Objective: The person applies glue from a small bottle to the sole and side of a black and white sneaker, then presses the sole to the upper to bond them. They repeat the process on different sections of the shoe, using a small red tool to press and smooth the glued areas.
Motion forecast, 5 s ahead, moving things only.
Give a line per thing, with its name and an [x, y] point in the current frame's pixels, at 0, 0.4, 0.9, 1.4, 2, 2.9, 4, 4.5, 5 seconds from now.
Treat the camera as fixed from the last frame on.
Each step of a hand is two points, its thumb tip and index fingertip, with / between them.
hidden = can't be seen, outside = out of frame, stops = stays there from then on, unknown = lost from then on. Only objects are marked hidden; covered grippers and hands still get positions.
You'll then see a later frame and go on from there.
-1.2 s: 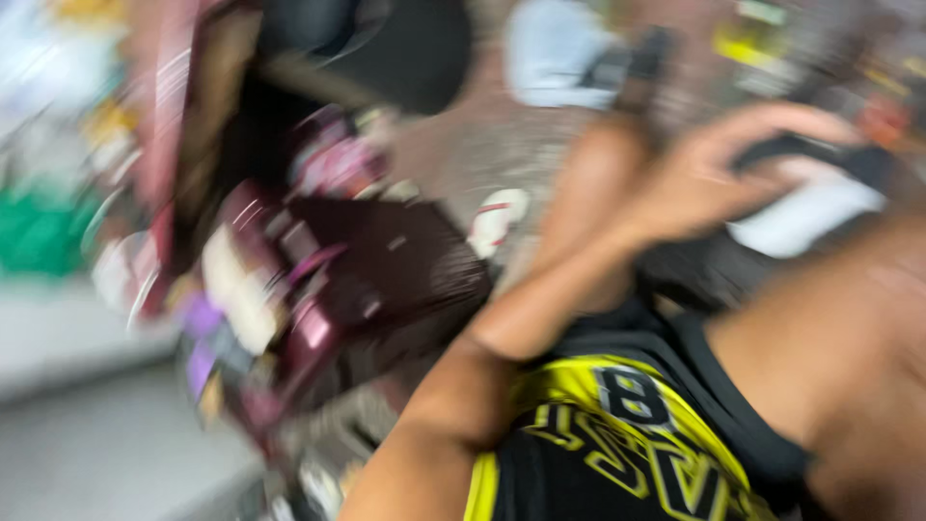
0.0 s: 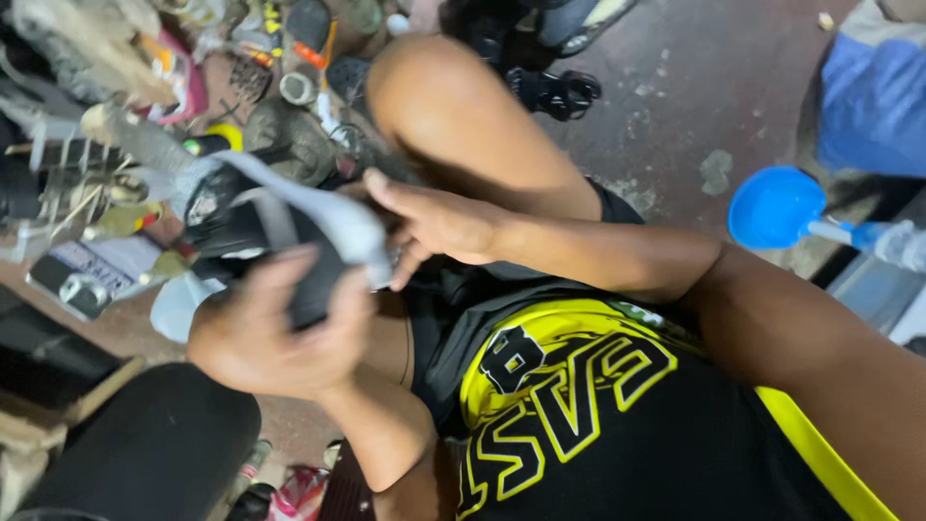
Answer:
gray and black sneaker: [275, 224] [284, 210] [313, 202] [318, 228] [313, 226] [316, 260] [360, 309] [374, 300] [352, 296]
left hand: [371, 255]/[320, 243] [353, 332]/[305, 340] [333, 268]/[270, 265] [350, 285]/[316, 261] [231, 353]/[204, 316] [215, 429]/[247, 402] [393, 360]/[379, 344] [288, 454]/[315, 439] [418, 350]/[373, 352]
right hand: [378, 185]/[345, 207] [392, 174]/[347, 191] [400, 204]/[367, 207] [402, 196]/[369, 216] [415, 193]/[380, 219] [423, 210]/[388, 236] [430, 296]/[432, 290] [501, 163]/[502, 151] [423, 334]/[391, 298]

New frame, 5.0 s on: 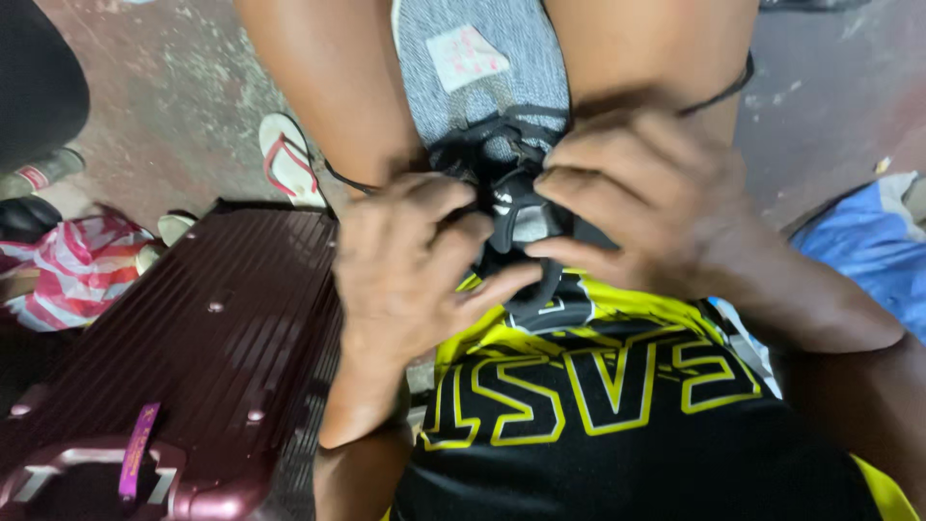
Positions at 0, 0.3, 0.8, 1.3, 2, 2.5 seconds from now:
left hand: [527, 262]/[473, 226] [494, 239]/[497, 232] [478, 242]/[470, 242] [479, 274]/[473, 271] [422, 258]/[411, 246] [316, 248]/[299, 240]
right hand: [542, 246]/[554, 180] [548, 202]/[557, 194] [546, 200]/[551, 197] [551, 188]/[553, 135] [552, 240]/[556, 180] [610, 231]/[598, 204]

